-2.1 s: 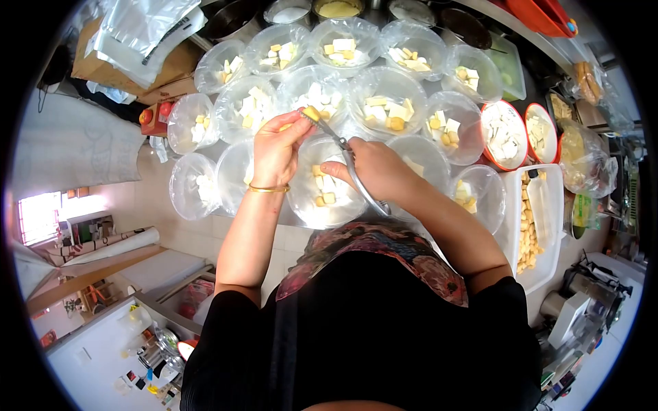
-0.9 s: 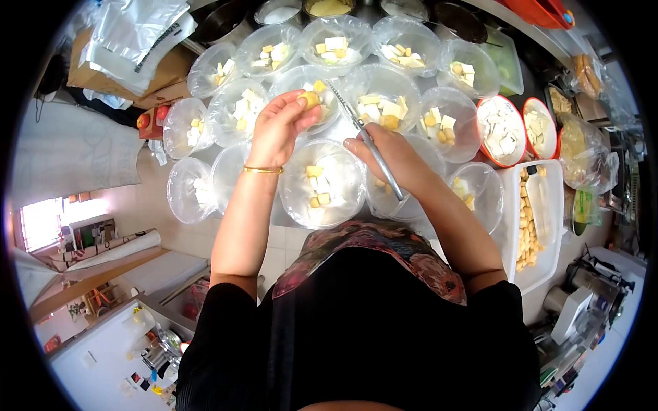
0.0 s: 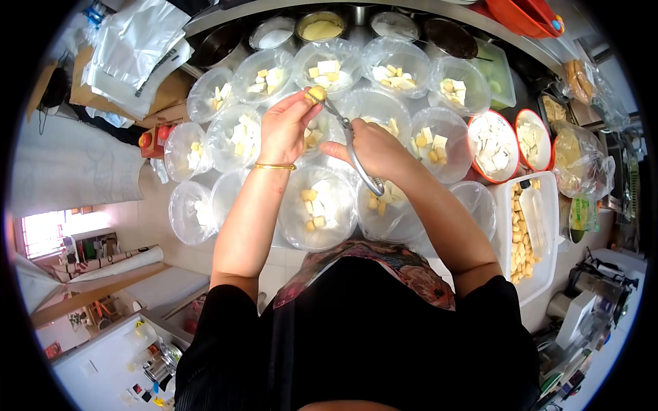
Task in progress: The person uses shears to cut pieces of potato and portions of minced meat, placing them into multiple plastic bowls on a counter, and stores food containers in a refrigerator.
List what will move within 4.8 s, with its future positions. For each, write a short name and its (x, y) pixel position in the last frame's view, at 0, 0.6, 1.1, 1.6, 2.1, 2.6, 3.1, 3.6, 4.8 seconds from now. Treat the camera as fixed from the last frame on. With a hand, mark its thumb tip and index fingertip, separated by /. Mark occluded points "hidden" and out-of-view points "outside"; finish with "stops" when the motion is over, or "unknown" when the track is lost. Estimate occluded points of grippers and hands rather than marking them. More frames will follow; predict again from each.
metal kitchen shears: (347, 129) (343, 109) (495, 195) (540, 351) (533, 349) (538, 337) (537, 336) (538, 333) (444, 330)
left hand: (308, 98)/(312, 92) (310, 79)/(314, 81) (356, 75)/(356, 69) (523, 278)/(532, 280) (516, 273)/(514, 272) (505, 289)/(504, 288) (499, 284)/(496, 282) (511, 279)/(509, 279) (395, 325)/(399, 297)
right hand: (326, 149)/(357, 138) (329, 115)/(357, 128) (480, 199)/(479, 208) (541, 341)/(537, 340) (533, 342)/(532, 340) (537, 330)/(536, 329) (535, 330)/(535, 329) (536, 327)/(536, 327) (423, 366)/(441, 322)

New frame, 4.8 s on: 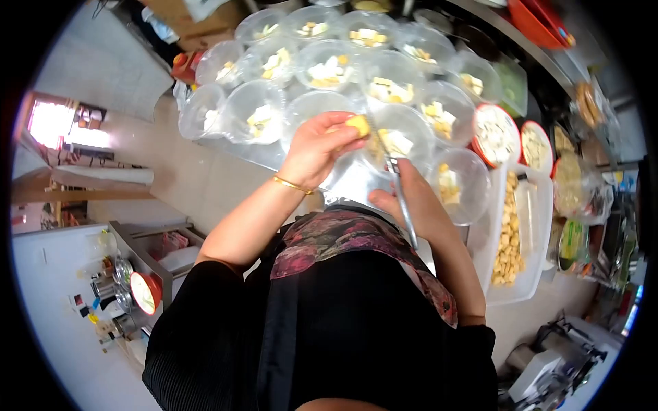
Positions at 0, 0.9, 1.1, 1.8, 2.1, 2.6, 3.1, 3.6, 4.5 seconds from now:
metal kitchen shears: (393, 167) (223, 134) (232, 138) (258, 103) (251, 86) (253, 78) (259, 87) (253, 80) (512, 362)
handful of yellow potato cubes: (358, 125) (213, 113) (222, 117) (226, 91) (231, 61) (245, 58) (251, 64) (252, 65) hidden
left hand: (350, 129)/(357, 116) (206, 118)/(212, 113) (217, 120)/(221, 117) (225, 93)/(231, 84) (227, 63)/(232, 58) (235, 61)/(239, 59) (244, 65)/(249, 68) (246, 61)/(252, 63) (511, 266)/(521, 272)
right hand: (370, 196)/(392, 173) (206, 147)/(232, 145) (218, 150)/(240, 155) (239, 112)/(266, 122) (224, 97)/(262, 99) (229, 89)/(262, 94) (245, 92)/(265, 102) (238, 83)/(260, 100) (512, 350)/(513, 347)

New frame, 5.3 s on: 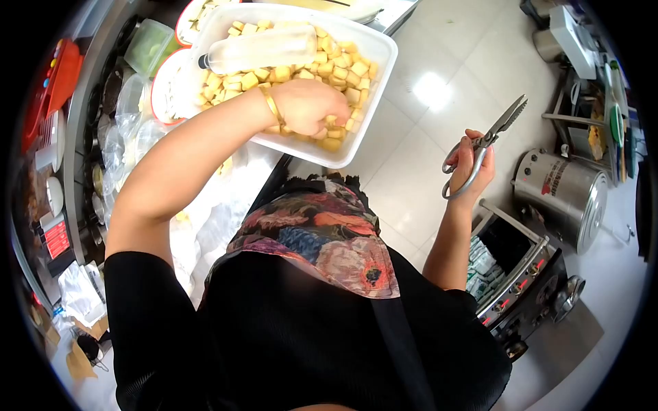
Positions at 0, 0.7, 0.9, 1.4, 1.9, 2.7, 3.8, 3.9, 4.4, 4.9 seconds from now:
metal kitchen shears: (485, 142) (479, 139) (480, 144) (476, 140) (480, 140) (135, 302) (162, 364) (160, 366) (177, 375) (185, 370)
handful of yellow potato cubes: hidden hidden (308, 114) (308, 107) (310, 98) (171, 322) (178, 367) (179, 368) (177, 376) (184, 368)
left hand: (316, 122)/(337, 123) (315, 126)/(317, 126) (300, 118)/(311, 116) (324, 136)/(337, 141) (313, 112)/(333, 97) (148, 319)/(158, 299) (180, 371)/(177, 363) (180, 372)/(176, 364) (179, 380)/(176, 373) (185, 371)/(186, 366)
right hand: (465, 139)/(467, 134) (460, 136)/(462, 134) (463, 142)/(465, 139) (458, 141)/(462, 137) (461, 142)/(464, 135) (155, 310)/(133, 301) (178, 372)/(165, 365) (177, 375)/(165, 367) (195, 391)/(179, 367) (194, 382)/(191, 364)

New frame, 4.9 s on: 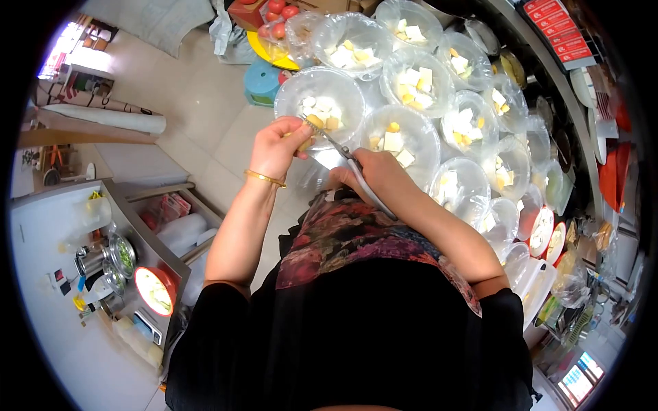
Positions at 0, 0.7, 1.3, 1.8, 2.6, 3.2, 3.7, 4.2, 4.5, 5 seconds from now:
metal kitchen shears: (349, 156) (380, 114) (391, 80) (387, 75) (396, 79) (415, 66) (422, 57) (433, 51) (431, 56) (431, 58)
handful of yellow potato cubes: (311, 126) (323, 90) (356, 47) (357, 43) (341, 43) (385, 32) (406, 24) (414, 17) (415, 24) (402, 29)
left hand: (307, 127)/(310, 129) (325, 90)/(333, 80) (351, 41)/(356, 38) (352, 42)/(353, 40) (345, 37)/(342, 32) (385, 23)/(390, 25) (401, 17)/(402, 22) (413, 18)/(414, 22) (412, 23)/(408, 31) (414, 26)/(410, 34)
right hand: (333, 175)/(360, 172) (364, 130)/(385, 143) (369, 88)/(394, 100) (366, 82)/(392, 93) (376, 81)/(398, 108) (396, 64)/(412, 87) (401, 56)/(421, 74) (416, 48)/(432, 73) (414, 55)/(432, 76) (418, 53)/(432, 80)

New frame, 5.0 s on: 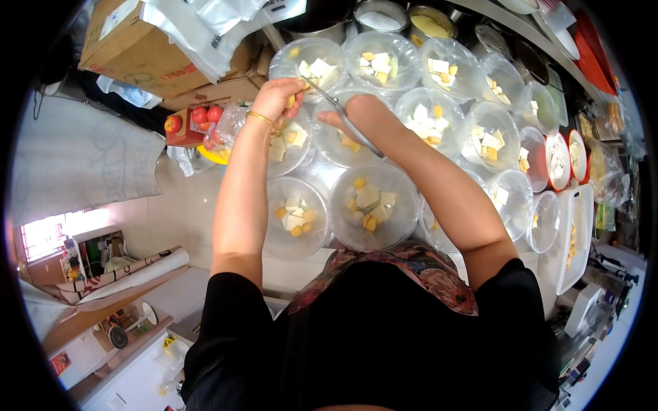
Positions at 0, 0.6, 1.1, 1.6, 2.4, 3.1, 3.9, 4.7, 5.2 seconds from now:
metal kitchen shears: (338, 107) (392, 112) (418, 112) (420, 109) (538, 236) (584, 269) (590, 226) hidden hidden
white plastic tub of yellow cubes: (572, 239) (572, 239) (572, 239) (572, 239) (572, 239) (572, 239) (569, 238) (494, 317) (427, 318)
steel refrigerator door: hidden hidden hidden hidden hidden hidden hidden (513, 279) (499, 262)
handful of yellow potato cubes: (295, 92) (341, 69) (388, 71) (390, 73) hidden hidden hidden hidden hidden
left hand: (303, 81)/(307, 89) (338, 69)/(343, 63) (380, 72)/(381, 68) (383, 73)/(386, 77) (406, 100)/(404, 98) (543, 277)/(545, 274) (565, 248)/(564, 237) (481, 333)/(483, 323) (408, 340)/(408, 333)
right hand: (321, 118)/(355, 127) (371, 119)/(397, 128) (398, 127)/(422, 122) (407, 120)/(428, 129) (526, 251)/(531, 245) (576, 277)/(583, 269) (583, 242)/(584, 236) (517, 313)/(514, 308) (495, 237)/(493, 237)

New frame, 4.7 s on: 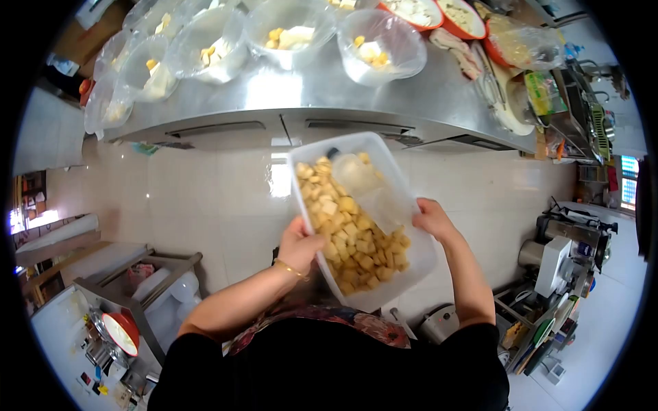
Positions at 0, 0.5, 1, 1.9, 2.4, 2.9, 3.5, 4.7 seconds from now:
white plastic tub of yellow cubes: (360, 221) (256, 229) (273, 219) (383, 157) (388, 155) stops
steel refrigerator door: (355, 134) (347, 134) (407, 200) (468, 221) (462, 228) (448, 238) (444, 231) (444, 231)
clear plastic bag of pale food: hidden hidden (321, 127) (321, 127) (321, 127) (325, 136) (326, 158) (385, 143)
left hand: (323, 239)/(322, 221) (228, 257)/(224, 246) (240, 239)/(241, 227) (367, 147)/(367, 142) (373, 179)/(389, 175) (326, 135)/(301, 124) (326, 185)/(326, 183) (427, 184)/(422, 179)
right hand: (415, 221)/(407, 214) (352, 118)/(351, 119) (439, 233)/(428, 234) (478, 299)/(501, 295) (479, 306)/(503, 303) (463, 296)/(477, 297) (360, 167)/(335, 165) (414, 153)/(405, 145)

